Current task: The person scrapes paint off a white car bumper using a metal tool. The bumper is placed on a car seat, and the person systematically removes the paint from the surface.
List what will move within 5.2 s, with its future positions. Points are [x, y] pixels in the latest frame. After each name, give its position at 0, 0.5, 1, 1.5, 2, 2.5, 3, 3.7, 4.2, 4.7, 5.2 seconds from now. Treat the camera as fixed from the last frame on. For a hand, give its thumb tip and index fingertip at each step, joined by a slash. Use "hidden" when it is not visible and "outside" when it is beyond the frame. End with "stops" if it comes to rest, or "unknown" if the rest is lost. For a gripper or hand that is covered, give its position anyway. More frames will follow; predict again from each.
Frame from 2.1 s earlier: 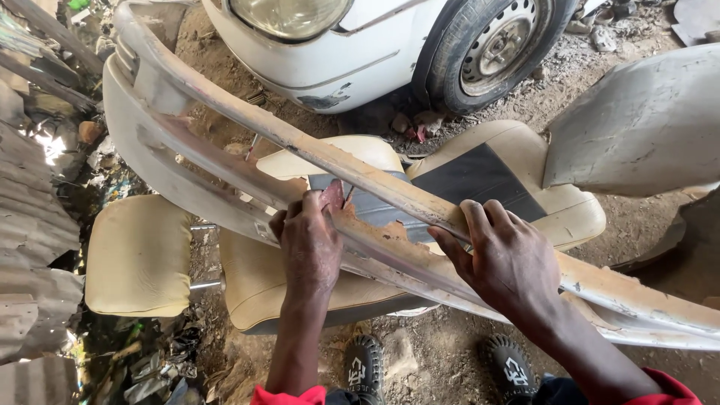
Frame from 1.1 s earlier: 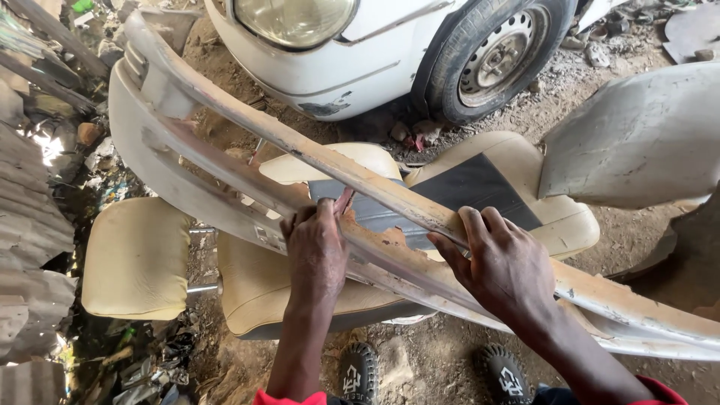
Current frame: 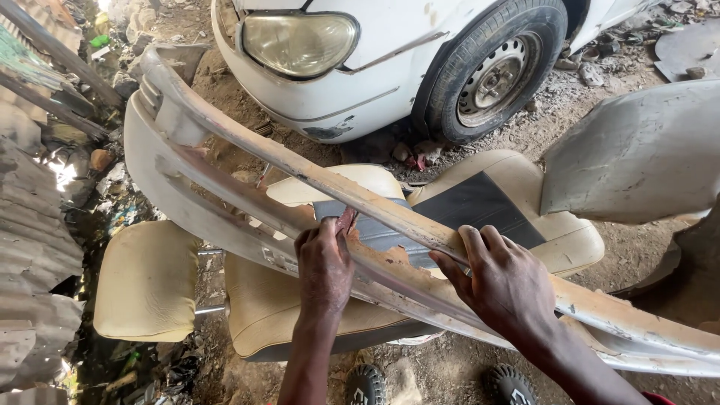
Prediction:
small reddish sandpaper piece: [347, 220] [348, 221] [346, 224] [343, 222] [347, 220] [351, 218] [357, 218] hidden hidden hidden [314, 237]
left hand: [346, 248]/[336, 222] [343, 247]/[339, 224] [334, 246]/[339, 229] [327, 245]/[337, 232] [340, 242]/[341, 229] [349, 244]/[344, 230] [353, 243]/[351, 223] [346, 233]/[345, 227] unknown
right hand: [435, 258]/[466, 254] [436, 256]/[467, 254] [437, 258]/[467, 250] [435, 260]/[466, 253] [436, 259]/[466, 257] [438, 259]/[466, 254] [460, 252]/[439, 245] [444, 252]/[460, 240] [435, 248]/[467, 236] [428, 267]/[448, 244] [422, 262]/[452, 261]

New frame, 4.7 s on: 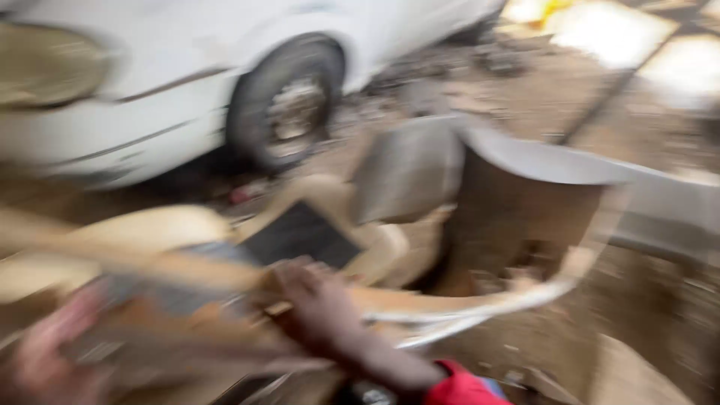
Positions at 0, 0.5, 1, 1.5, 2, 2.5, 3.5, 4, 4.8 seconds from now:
small reddish sandpaper piece: hidden [74, 335] [136, 327] [134, 319] [136, 318] [132, 323] [141, 312] [154, 311] [149, 311]
right hand: [256, 319]/[274, 286] [247, 317]/[281, 303] stops

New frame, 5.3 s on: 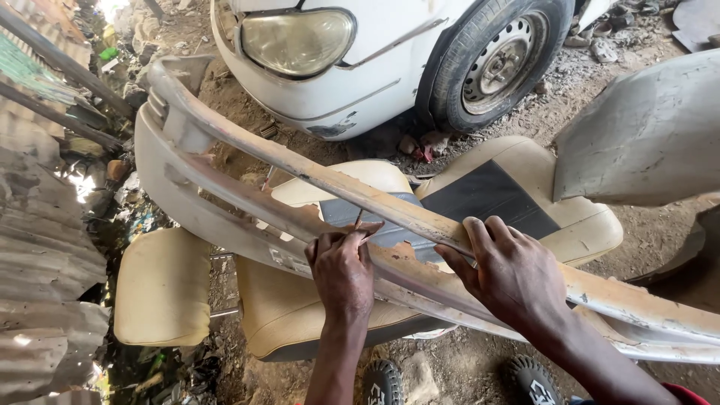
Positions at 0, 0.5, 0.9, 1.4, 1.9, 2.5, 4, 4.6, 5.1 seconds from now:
small reddish sandpaper piece: [367, 230] [370, 232] [371, 231] [371, 232] [348, 228] [355, 242] [350, 233] [330, 224] [348, 220]
left hand: [363, 246]/[364, 233] [367, 249]/[372, 233] [373, 244]/[377, 227] [368, 255]/[376, 233] [349, 240]/[343, 233] [347, 260]/[349, 243] [351, 249]/[350, 236] [334, 234]/[313, 207] [353, 232]/[343, 208]

